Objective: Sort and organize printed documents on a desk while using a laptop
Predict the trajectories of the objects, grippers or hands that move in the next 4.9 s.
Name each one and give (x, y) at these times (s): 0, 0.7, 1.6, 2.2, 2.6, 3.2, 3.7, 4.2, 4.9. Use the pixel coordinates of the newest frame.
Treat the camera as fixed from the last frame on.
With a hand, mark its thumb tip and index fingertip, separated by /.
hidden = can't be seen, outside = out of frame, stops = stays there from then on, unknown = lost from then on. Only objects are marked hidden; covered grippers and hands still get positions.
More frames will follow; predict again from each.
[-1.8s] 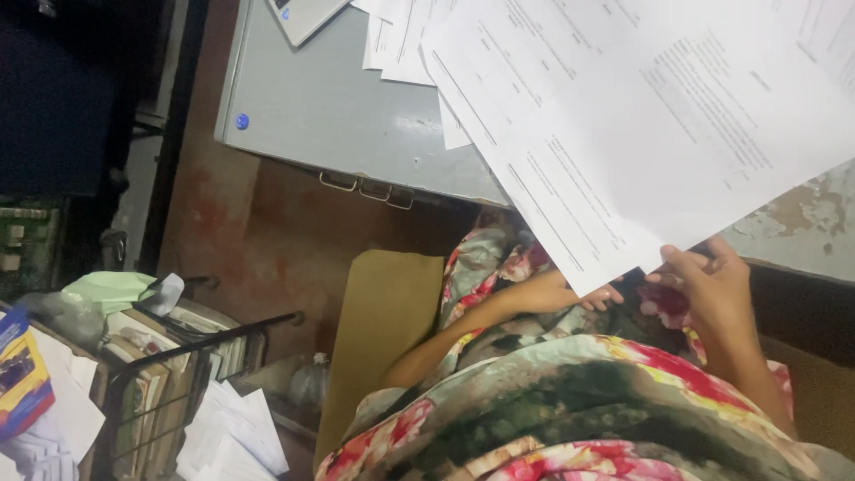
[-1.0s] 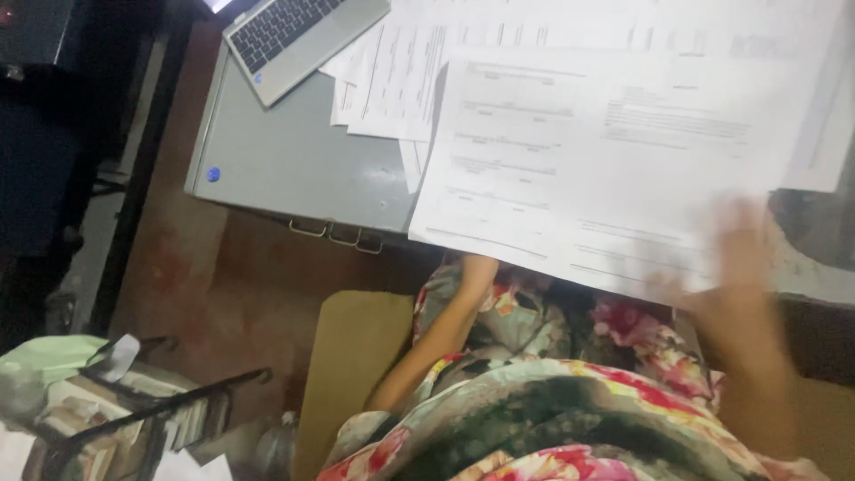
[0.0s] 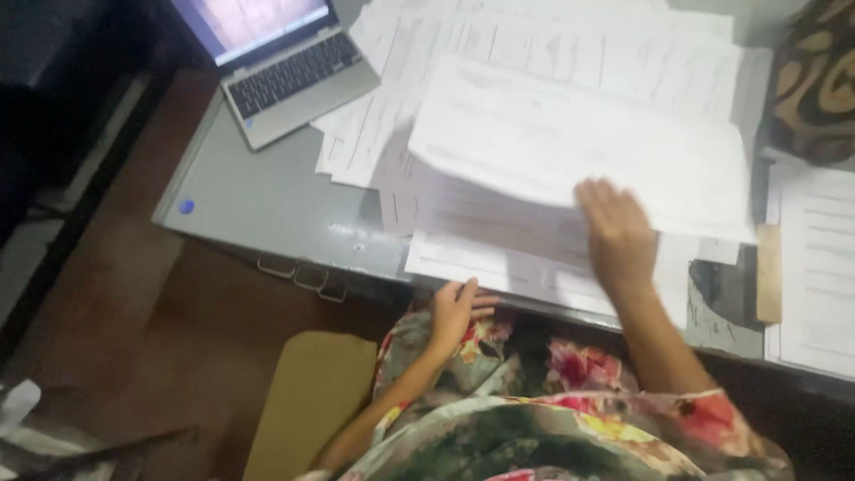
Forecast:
set of white printed sheets: (577, 167) (558, 198) stops
left hand: (477, 281)/(481, 281) (510, 280)/(512, 282) (525, 294)/(521, 282) stops
right hand: (596, 201)/(579, 185) (555, 273)/(535, 262) (556, 288)/(541, 280) (558, 288)/(545, 279) (558, 289)/(544, 280) (558, 291)/(544, 282) (554, 290)/(542, 279) (552, 289)/(541, 280) (546, 291)/(540, 282)

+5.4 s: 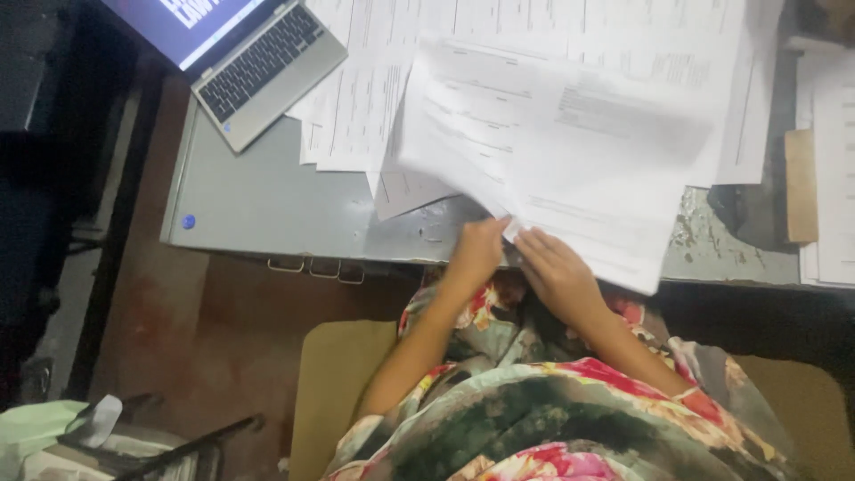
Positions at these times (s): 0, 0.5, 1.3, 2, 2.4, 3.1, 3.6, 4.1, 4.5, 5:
set of white printed sheets: (550, 160) (535, 170) (527, 131) (525, 129) (527, 129) (525, 118) (526, 127) (514, 127) stops
left hand: (508, 215)/(504, 235) (449, 131)/(446, 134) (455, 81)/(451, 82) (448, 86)/(445, 86) (447, 87)/(445, 86) (455, 92)/(451, 88) (443, 113)/(442, 104) (443, 114)/(441, 105) (443, 115)/(440, 107) (446, 106)/(441, 111)
right hand: (522, 264)/(514, 240) (515, 193)/(511, 153) (529, 178)/(518, 118) (527, 174)/(522, 115) (532, 173)/(525, 115) (553, 166)/(551, 137) (544, 177)/(538, 148) (439, 246)/(428, 220) stops

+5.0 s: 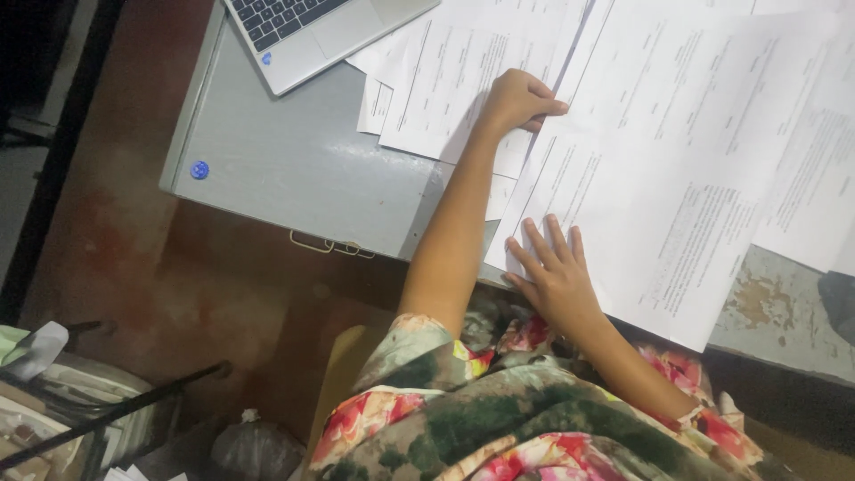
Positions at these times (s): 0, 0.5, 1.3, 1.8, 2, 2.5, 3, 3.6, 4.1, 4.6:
set of white printed sheets: (661, 160) (662, 156) (658, 135) (656, 139) (650, 132) (663, 134) (659, 132) (657, 121) stops
left hand: (569, 107)/(556, 110) (565, 99)/(556, 104) (560, 99)/(535, 86) (563, 103)/(536, 89) (563, 101)/(536, 87) (567, 101)/(540, 88) (562, 100)/(542, 87) (559, 92)/(538, 79) (672, 118)/(691, 101) (729, 168)/(752, 143)
right hand: (509, 274)/(509, 243) (509, 274)/(509, 244) (538, 163)/(578, 128) (629, 149)/(699, 120) (690, 148)/(755, 129) (561, 151)/(593, 115) (644, 145)/(666, 122) (730, 160)/(745, 140) (731, 162)/(748, 140) (729, 183)/(735, 167)

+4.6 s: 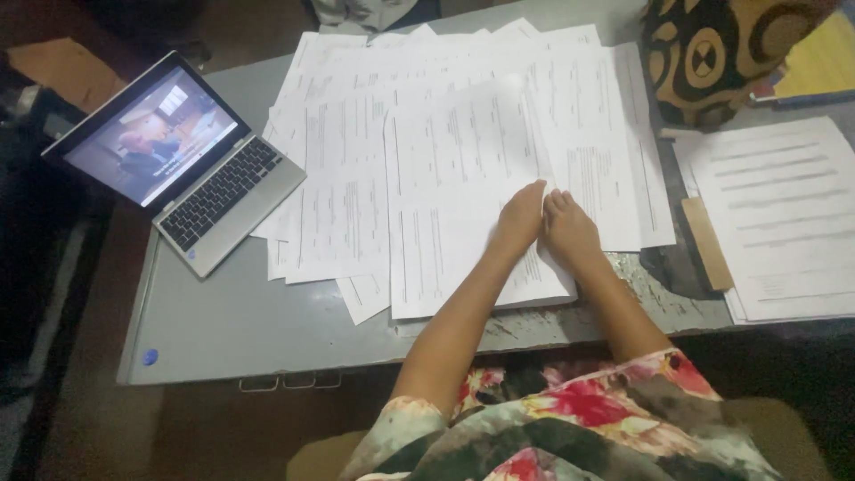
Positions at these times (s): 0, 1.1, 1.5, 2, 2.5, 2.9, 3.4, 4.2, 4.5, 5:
set of white printed sheets: (474, 194) (468, 199) (467, 191) (458, 198) (452, 199) (461, 203) (458, 200) (453, 200) (455, 195) (466, 206)
small wooden block: (707, 243) (696, 230) (590, 220) (534, 143) (529, 92) (554, 181) (578, 242) (541, 137) (632, 175) (639, 189)
left hand: (540, 203)/(544, 182) (546, 228)/(539, 199) (541, 227)/(520, 196) (526, 227)/(515, 196) (526, 227)/(510, 195) (523, 226)/(511, 198) (537, 231)/(523, 201) (534, 230)/(520, 203) (515, 211)/(485, 187) (433, 207)/(391, 198)
right hand: (542, 213)/(544, 201) (690, 256)/(700, 240) (611, 232)/(598, 219) (544, 153)/(541, 142) (539, 108)/(531, 93) (560, 192)/(558, 180) (574, 262)/(564, 233) (536, 144)/(529, 129) (605, 185)/(606, 162) (539, 230)/(553, 207)

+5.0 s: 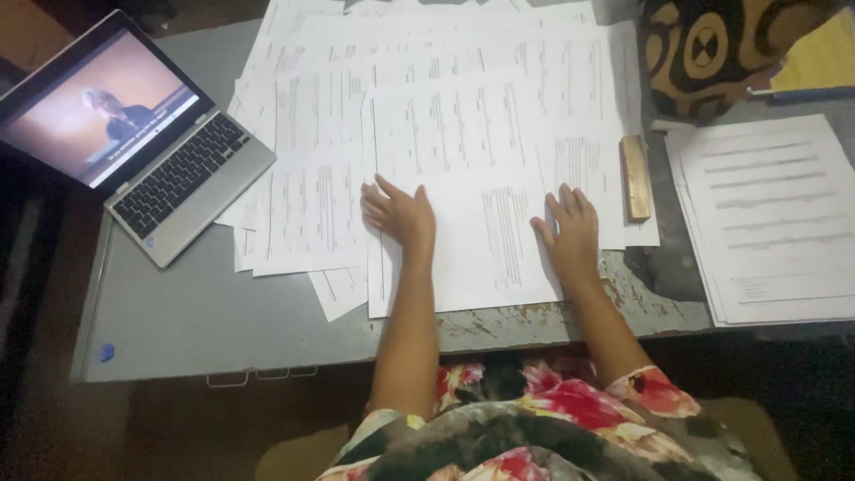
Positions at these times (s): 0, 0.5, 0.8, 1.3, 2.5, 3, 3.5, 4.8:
set of white printed sheets: (457, 191) (457, 203) (453, 239) (486, 251) (479, 241) (478, 241) (480, 240) (513, 245)
left hand: (421, 190)/(377, 180) (377, 230)/(366, 229) (383, 289)/(378, 285) (415, 320)/(415, 316) (429, 318)/(421, 314) (431, 322)/(421, 315) (417, 314)/(417, 313) (505, 355)/(499, 322)
right hand: (532, 220)/(548, 196) (539, 222)/(549, 205) (568, 225)/(567, 212) (464, 362)/(441, 338) (473, 351)/(452, 334) (469, 355)/(451, 337) (473, 357)/(452, 340) (510, 303)/(501, 267)

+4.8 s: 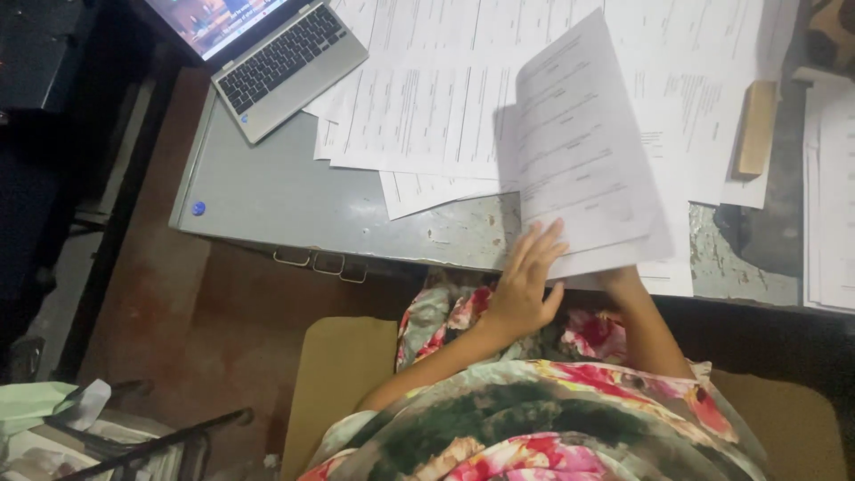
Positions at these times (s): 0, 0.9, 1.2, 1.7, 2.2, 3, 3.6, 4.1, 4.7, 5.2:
set of white printed sheets: (594, 174) (627, 201) (631, 201) (631, 203) (627, 208) (626, 205) (634, 217) (630, 211) (619, 176) (612, 164)
small wooden block: (756, 128) (756, 128) (756, 128) (756, 128) (756, 128) (749, 134) (596, 144) (560, 267) (600, 236) (566, 224)
left hand: (559, 280)/(564, 241) (591, 305)/(599, 254) (573, 199)/(562, 157) (570, 186)/(568, 155) (557, 163)/(562, 135) (555, 140)/(560, 119) (552, 134)/(566, 117) (563, 150)/(563, 109) (550, 115)/(537, 85) (536, 109)/(524, 87)
right hand: (573, 239)/(572, 201) (685, 239)/(697, 224) (687, 245)/(691, 239) (689, 252)/(701, 248) (682, 260)/(703, 255) (764, 118)/(780, 121) (604, 153)/(588, 145) (554, 289)/(548, 271) (611, 255)/(583, 226) (547, 230)/(532, 230)

